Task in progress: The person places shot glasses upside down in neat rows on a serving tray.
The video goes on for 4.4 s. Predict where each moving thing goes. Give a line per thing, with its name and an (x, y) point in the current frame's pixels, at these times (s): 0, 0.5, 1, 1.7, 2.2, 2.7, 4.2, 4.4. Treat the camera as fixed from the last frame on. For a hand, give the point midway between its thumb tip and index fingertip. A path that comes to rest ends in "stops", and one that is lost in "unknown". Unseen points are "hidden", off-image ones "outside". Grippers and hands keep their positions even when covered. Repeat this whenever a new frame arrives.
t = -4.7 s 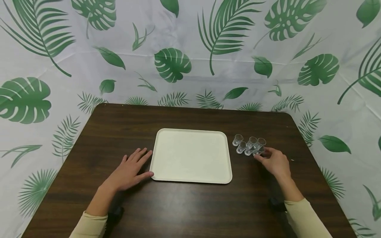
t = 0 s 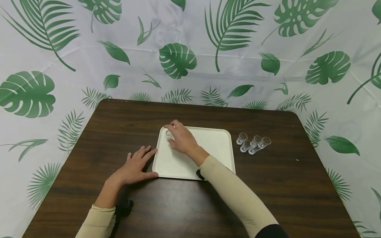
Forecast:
clear shot glass: (265, 142) (265, 142) (265, 142) (265, 142) (265, 142) (264, 142) (272, 141) (274, 136)
right hand: (168, 133) (176, 135) (208, 131) (279, 137) (267, 143) (264, 144) (271, 142) (274, 138)

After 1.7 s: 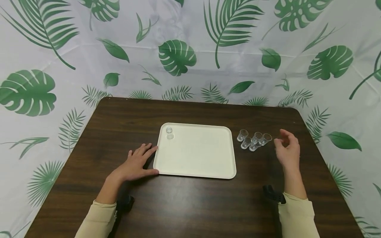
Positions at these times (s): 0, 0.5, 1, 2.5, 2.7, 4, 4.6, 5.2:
clear shot glass: (266, 139) (265, 139) (265, 139) (273, 138) (275, 133) (207, 134) (186, 135) (180, 133)
right hand: (280, 134) (268, 140) (265, 141) (272, 139) (274, 135) (208, 134) (190, 135) (184, 136)

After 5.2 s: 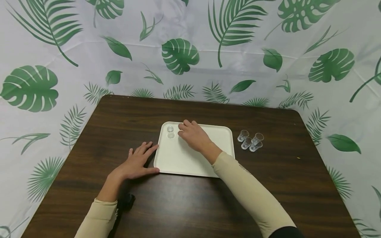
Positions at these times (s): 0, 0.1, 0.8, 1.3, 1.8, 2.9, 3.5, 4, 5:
right hand: (185, 135) (185, 135) (184, 135) (182, 133) (191, 130) (269, 139) (258, 146) (256, 147) (262, 146)

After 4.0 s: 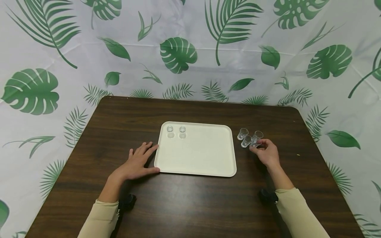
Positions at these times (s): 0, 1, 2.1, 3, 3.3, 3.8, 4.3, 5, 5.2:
clear shot glass: (255, 144) (261, 143) (236, 130) (198, 133) (196, 133) stops
right hand: (256, 145) (262, 144) (236, 130) (203, 132) (200, 132) (196, 134) stops

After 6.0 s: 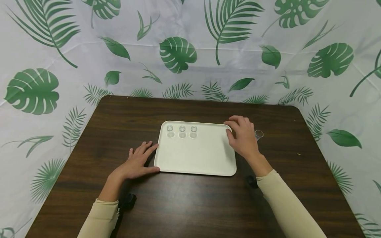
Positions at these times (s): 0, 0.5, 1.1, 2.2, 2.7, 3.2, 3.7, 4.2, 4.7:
clear shot glass: (258, 135) (258, 135) (257, 136) (257, 135) (257, 135) (263, 135) (264, 126) (239, 123) (216, 132)
right hand: (228, 126) (266, 126) (262, 136) (257, 138) (257, 138) (262, 136) (266, 129) (243, 124) (219, 130)

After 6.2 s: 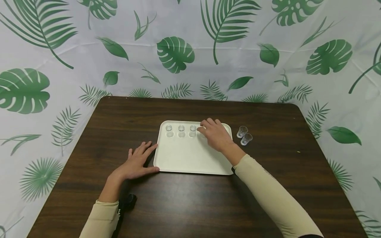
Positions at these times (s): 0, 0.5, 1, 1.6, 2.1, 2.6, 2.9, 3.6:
right hand: (204, 131) (207, 129) (233, 123) (254, 130) (248, 140) (247, 141) (247, 141) (252, 138)

